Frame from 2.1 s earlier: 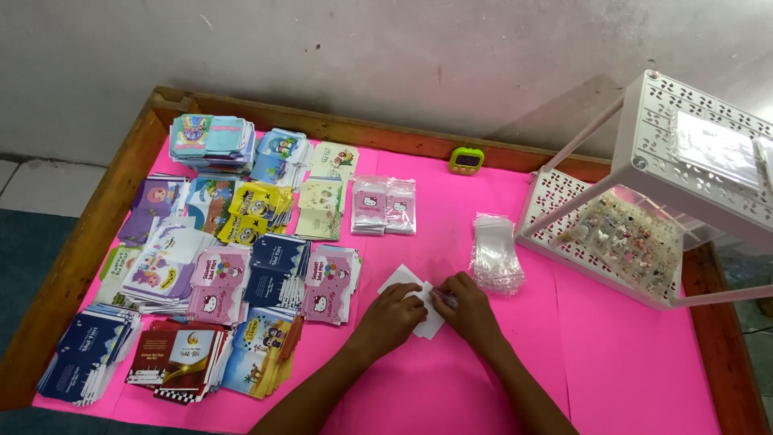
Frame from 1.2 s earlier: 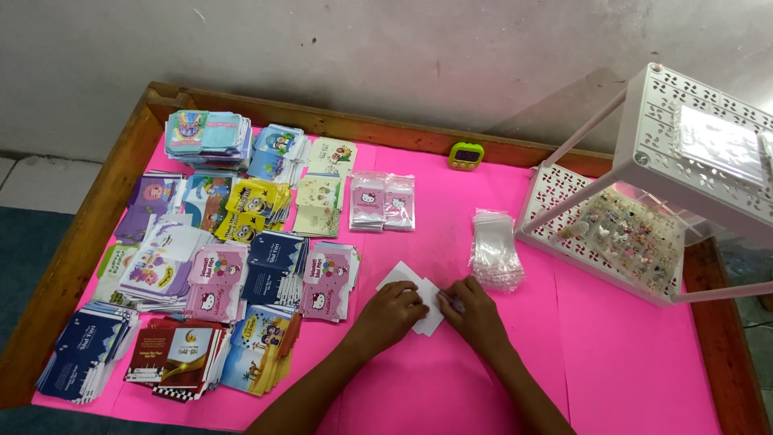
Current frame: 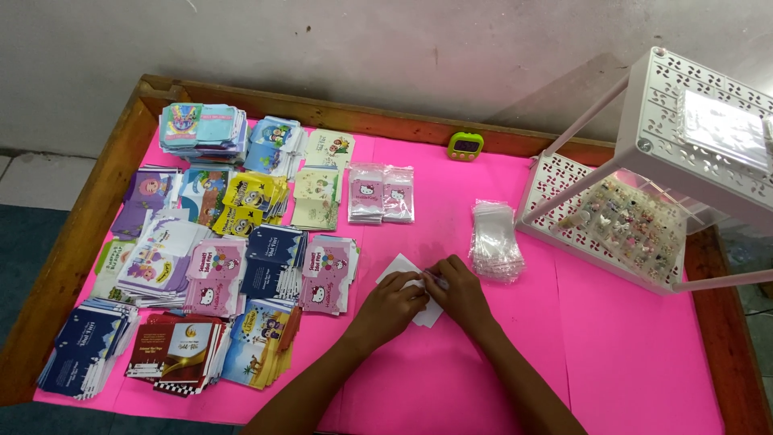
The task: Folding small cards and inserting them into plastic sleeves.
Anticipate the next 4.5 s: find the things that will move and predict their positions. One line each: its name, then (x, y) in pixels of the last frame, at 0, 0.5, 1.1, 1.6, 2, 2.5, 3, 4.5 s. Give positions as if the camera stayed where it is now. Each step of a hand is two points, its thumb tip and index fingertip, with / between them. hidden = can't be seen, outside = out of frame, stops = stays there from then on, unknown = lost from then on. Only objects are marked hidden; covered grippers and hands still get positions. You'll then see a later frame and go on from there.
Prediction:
small purple glue stick: (438, 282) (439, 282) (450, 324) (448, 324) (446, 289) (444, 286) (460, 241) (461, 209)
right hand: (425, 276)/(433, 276) (425, 277)/(432, 275) (437, 320)/(442, 318) (433, 321)/(439, 319) (432, 285)/(440, 283) (430, 283)/(436, 278) (459, 241)/(456, 236) (439, 307)/(442, 302)

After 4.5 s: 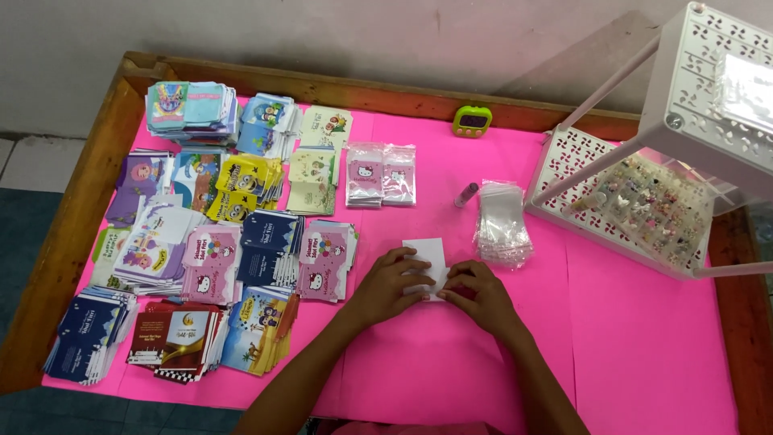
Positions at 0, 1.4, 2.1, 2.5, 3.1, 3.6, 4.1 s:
left hand: (427, 294)/(432, 283) (417, 297)/(427, 295) (414, 298)/(429, 298) (409, 298)/(426, 298) stops
right hand: (442, 295)/(446, 289) (447, 289)/(449, 279) (441, 296)/(446, 282) (446, 298)/(450, 284) (444, 298)/(441, 301) (422, 305)/(431, 320) (452, 299)/(461, 313)

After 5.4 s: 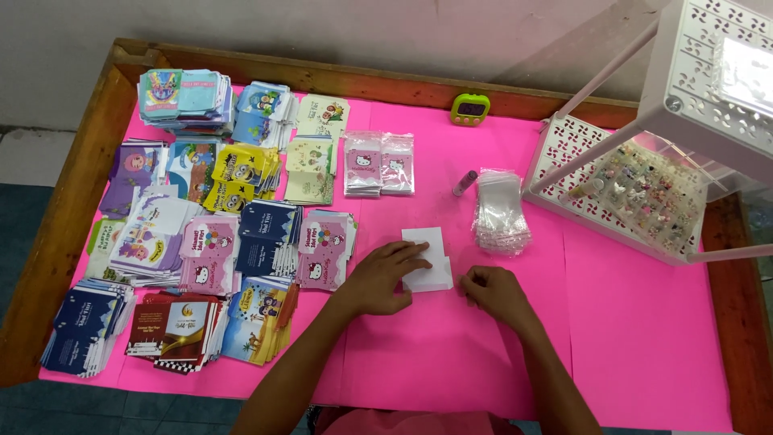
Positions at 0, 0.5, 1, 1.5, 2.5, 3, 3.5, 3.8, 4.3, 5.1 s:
pink Hello Kitty envelope card with white reverse: (426, 260) (420, 276) (421, 278) (417, 278) stops
left hand: (406, 294)/(429, 266) (415, 277)/(413, 274) (428, 275)/(432, 258) (425, 272)/(429, 265) (421, 278)/(431, 262) (418, 285)/(432, 261) (422, 284)/(438, 263) (420, 285)/(439, 263) (416, 284)/(428, 263) (417, 280)/(422, 261)
right hand: (460, 280)/(464, 295) (439, 280)/(451, 252) (438, 283)/(444, 259) (440, 286)/(445, 266) (452, 281)/(442, 262) (456, 281)/(448, 260) (458, 280)/(452, 263) (456, 280)/(452, 263) (459, 278)/(454, 266) (427, 259)/(440, 273)

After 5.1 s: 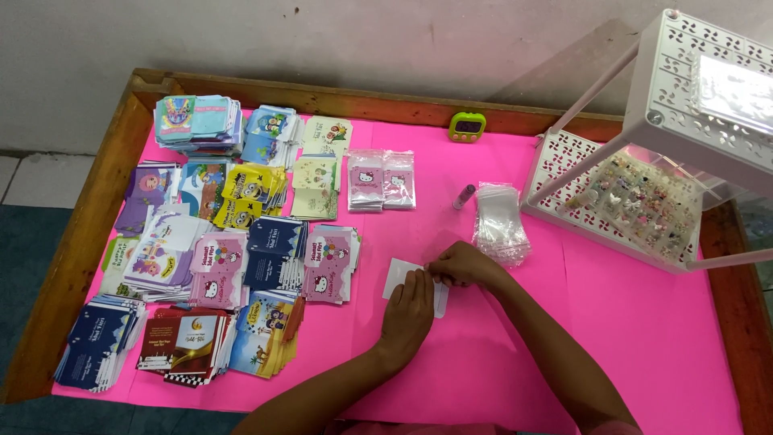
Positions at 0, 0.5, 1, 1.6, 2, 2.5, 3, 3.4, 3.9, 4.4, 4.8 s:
pink Hello Kitty envelope card with white reverse: (415, 286) (416, 286) (418, 286) (419, 286) (419, 285) (418, 287) (441, 246) (454, 248) (446, 241) (434, 239) (452, 258)
left hand: (420, 290)/(423, 271) (419, 295)/(425, 270) (420, 295)/(425, 269) (427, 289)/(424, 265) (426, 289)/(421, 265) (429, 283)/(416, 278) (437, 296)/(436, 293) (437, 278)/(432, 264) (433, 274)/(429, 271) (424, 267)/(424, 251) (430, 272)/(423, 279)
right hand: (429, 269)/(442, 282) (446, 274)/(460, 290) (458, 273)/(467, 292) (462, 278)/(468, 296) (461, 261)/(462, 289) (438, 293)/(447, 279) (453, 267)/(452, 264) (443, 272)/(446, 267) (455, 263)/(447, 272) (494, 258)/(474, 243) (481, 262)/(472, 253)

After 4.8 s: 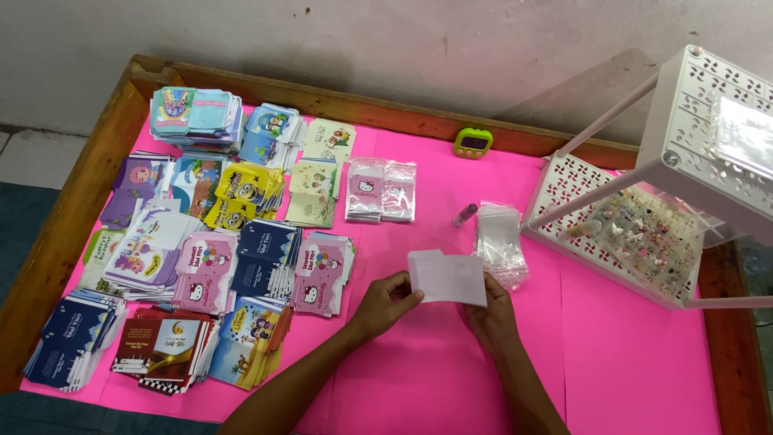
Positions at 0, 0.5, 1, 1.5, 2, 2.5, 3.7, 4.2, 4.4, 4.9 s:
pink Hello Kitty envelope card with white reverse: (447, 278) (442, 286) (442, 285) (441, 285) (443, 289) (443, 293) (431, 282) stops
left hand: (424, 292)/(416, 300) (428, 293)/(434, 291) (426, 292)/(429, 292) (423, 293)/(425, 292) (424, 295)/(427, 295) (423, 297)/(427, 298) (411, 287)/(414, 288) stops
right hand: (476, 283)/(467, 274) (448, 287)/(441, 282) (446, 285)/(441, 285) (443, 287)/(441, 290) (447, 280)/(444, 284) (454, 278)/(451, 281) (437, 302)/(439, 303) (438, 306)/(443, 305) (436, 307)/(441, 304) (446, 288)/(445, 296)

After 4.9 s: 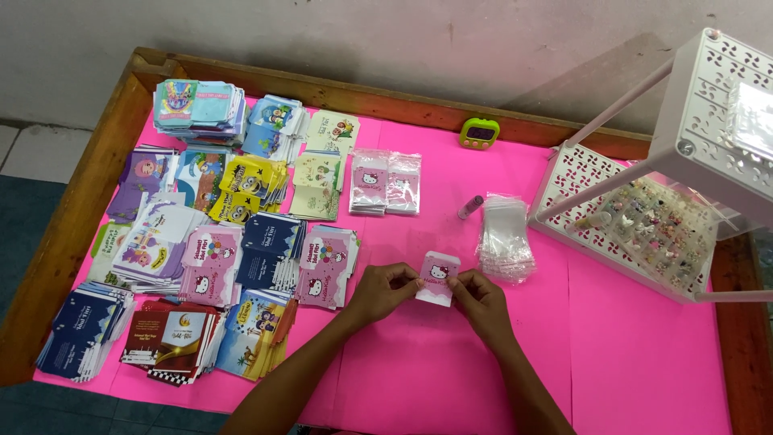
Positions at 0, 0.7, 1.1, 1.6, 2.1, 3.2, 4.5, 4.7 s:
pink Hello Kitty envelope card with white reverse: (437, 279) (421, 310) (421, 309) (409, 294) (431, 282) (403, 276) (439, 278) (440, 278)
left hand: (416, 283)/(421, 285) (429, 291)/(428, 283) (427, 290)/(428, 288) (406, 270)/(406, 270) (447, 332)/(441, 306) (383, 249)/(386, 252) (420, 274)/(419, 275) (422, 275)/(421, 275)
right hand: (449, 281)/(449, 289) (430, 297)/(425, 299) (431, 298)/(424, 297) (434, 299)/(430, 304) (441, 281)/(434, 289) (447, 294)/(443, 304) (449, 275)/(445, 286) (455, 274)/(448, 286)

